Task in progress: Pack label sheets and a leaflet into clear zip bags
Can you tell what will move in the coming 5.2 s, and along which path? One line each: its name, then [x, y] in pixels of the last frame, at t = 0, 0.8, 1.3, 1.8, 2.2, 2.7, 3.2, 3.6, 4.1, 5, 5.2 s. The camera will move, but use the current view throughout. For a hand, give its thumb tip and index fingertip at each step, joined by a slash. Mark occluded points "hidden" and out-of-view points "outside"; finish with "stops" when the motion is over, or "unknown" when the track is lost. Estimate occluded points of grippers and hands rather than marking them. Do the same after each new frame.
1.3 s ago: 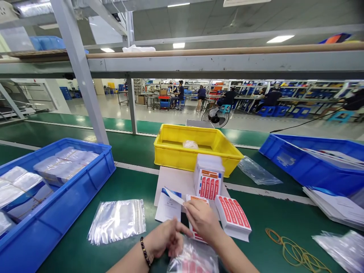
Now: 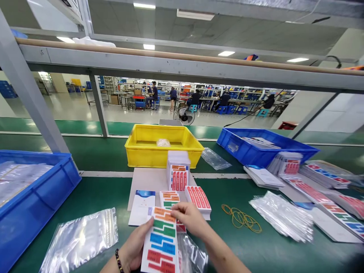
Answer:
white and blue leaflet: [155, 232] [150, 213] [148, 211] [149, 212] [149, 212] [149, 212] hidden hidden hidden hidden hidden
multicolour label sheet: [162, 241] [160, 242] [158, 242] [158, 245] [158, 245] [157, 247] [160, 212] [190, 194] [178, 204] [174, 209] [166, 252]
red label sheet: [198, 197] [195, 194] [195, 194] [196, 199] [197, 199] [165, 222] [161, 240] [179, 206] [171, 226] [169, 234] outside
clear zip bag: [192, 256] [192, 256] [192, 256] [192, 256] [192, 256] [192, 256] [192, 256] [170, 254] [169, 263] [169, 255] [161, 263]
left hand: [158, 217]/[167, 224] [162, 222]/[165, 223] [160, 222]/[163, 223] [161, 223]/[164, 224] [160, 223]/[164, 225] [154, 215]/[163, 220] [162, 228]/[168, 226] [164, 248]/[163, 252] [166, 240]/[163, 246] [166, 237]/[164, 244] [163, 231]/[162, 239]
right hand: [174, 204]/[175, 211] [195, 197]/[199, 207] [196, 203]/[198, 209] [200, 213]/[197, 209] [206, 211]/[196, 210] [175, 240]/[167, 236] [175, 226]/[174, 210] [189, 201]/[189, 196] [181, 210]/[182, 206] [178, 217]/[175, 208] [168, 249]/[168, 254]

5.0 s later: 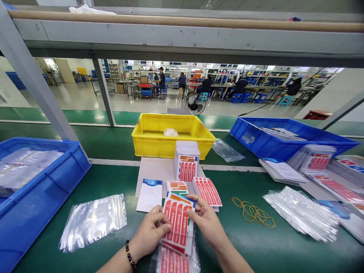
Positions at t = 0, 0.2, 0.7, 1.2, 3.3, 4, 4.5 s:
multicolour label sheet: [183, 200] [173, 241] [176, 240] [177, 238] hidden hidden hidden
red label sheet: [177, 223] [166, 260] [175, 257] [176, 255] hidden [183, 256] [183, 256]
clear zip bag: [177, 246] [169, 252] [176, 248] [177, 246] [183, 256] stops
clear zip bag: hidden hidden hidden hidden [114, 250] [135, 261] [149, 246]
left hand: [173, 225]/[171, 232] [171, 220]/[169, 227] [174, 225]/[167, 227] [171, 222]/[163, 227] [114, 244]/[116, 256] [141, 242]/[133, 264] [152, 227]/[146, 246]
right hand: [186, 208]/[183, 198] [176, 237]/[175, 241] [179, 231]/[178, 227] [180, 224]/[187, 233] [148, 235]/[146, 223] [145, 237]/[137, 227] [154, 233]/[153, 245]

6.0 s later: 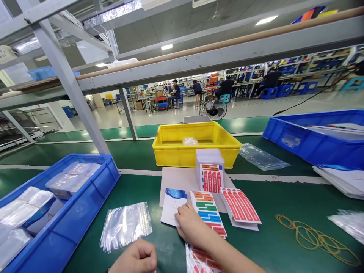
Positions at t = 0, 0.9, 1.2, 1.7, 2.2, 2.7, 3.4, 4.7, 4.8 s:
clear zip bag: [162, 262] [234, 260] [234, 260] [234, 260] [234, 260] [234, 260] [234, 260] [207, 263] [203, 258]
white and blue leaflet: [173, 207] [189, 233] [197, 246] [187, 228] [179, 215] [179, 216] [180, 219] hidden hidden
multicolour label sheet: [208, 212] [207, 212] [215, 201] [195, 243] [192, 246] [184, 259] [193, 218] [201, 211] [197, 216]
red label sheet: [240, 206] [240, 206] [240, 206] [234, 201] [236, 201] [190, 231] [197, 248] [202, 237] [200, 245]
right hand: [179, 224]/[178, 220] [212, 194]/[210, 196] [227, 185]/[223, 191] [234, 214]/[235, 209] [253, 214]/[240, 212] [193, 249]/[190, 250] [208, 220]/[210, 224] [207, 216]/[208, 214] [205, 223]/[203, 221]

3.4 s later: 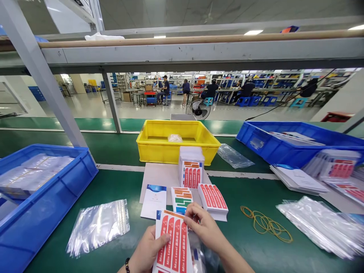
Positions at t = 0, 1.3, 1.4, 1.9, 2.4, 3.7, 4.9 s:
clear zip bag: [199, 256] [181, 260] [178, 256] [177, 258] [177, 260] [179, 265] [179, 265]
multicolour label sheet: [172, 214] [179, 206] [175, 212] [174, 243] [175, 248] hidden hidden
red label sheet: [172, 243] [178, 232] [175, 240] [176, 266] [177, 269] stops
left hand: [171, 235]/[176, 235] [174, 240]/[172, 248] [172, 235]/[170, 243] [171, 231]/[166, 235] [176, 236]/[171, 242] [150, 238]/[147, 252] [163, 221]/[158, 236]
right hand: [185, 215]/[187, 220] [185, 212]/[185, 210] [182, 219]/[181, 217] [183, 236]/[175, 225] [178, 234]/[182, 241] [170, 232]/[163, 222] [174, 237]/[168, 235]

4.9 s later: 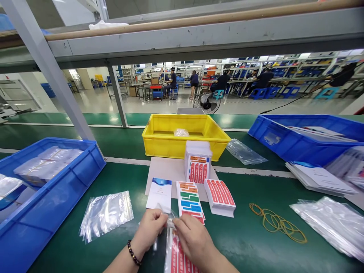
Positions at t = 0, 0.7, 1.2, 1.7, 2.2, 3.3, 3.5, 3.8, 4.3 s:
clear zip bag: [163, 231] [153, 264] [210, 258] [210, 258] [210, 258] [210, 258] [210, 258] [210, 258] hidden
white and blue leaflet: [159, 194] [159, 194] [156, 192] [161, 239] [187, 240] [171, 202] hidden hidden hidden
multicolour label sheet: [190, 201] [190, 201] [190, 201] [189, 202] [193, 186] [181, 231] [180, 229] [172, 235] [179, 200]
red label sheet: [220, 193] [220, 193] [220, 193] [220, 193] [220, 193] [216, 188] [217, 189] [181, 214] [180, 225]
left hand: [167, 213]/[163, 226] [159, 243]/[158, 253] [146, 210]/[160, 226] [157, 231]/[168, 239] [185, 240]/[191, 239] [180, 216]/[184, 222] [176, 209]/[182, 216] [169, 204]/[179, 210] [177, 213]/[182, 214]
right hand: [178, 229]/[172, 226] [167, 214]/[162, 209] [160, 210]/[159, 214] [195, 190]/[191, 185] [206, 174]/[203, 180] [221, 196]/[219, 199] [221, 194]/[215, 193] [183, 233]/[176, 226] [190, 220]/[186, 209]

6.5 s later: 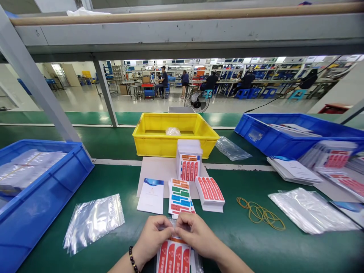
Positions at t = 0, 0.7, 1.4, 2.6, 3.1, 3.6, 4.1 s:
clear zip bag: hidden [91, 224] [156, 225] [164, 229] [160, 218] [161, 223] [173, 234]
left hand: [177, 229]/[174, 235] [128, 208]/[130, 212] [150, 225]/[143, 238] [171, 223]/[167, 231] [178, 225]/[167, 236] [170, 213]/[157, 223] [167, 228]/[166, 232]
right hand: [178, 230]/[181, 235] [183, 214]/[182, 215] [167, 220]/[162, 213] [176, 221]/[175, 231] [172, 230]/[182, 240] [169, 228]/[172, 225] [177, 235]/[176, 241]

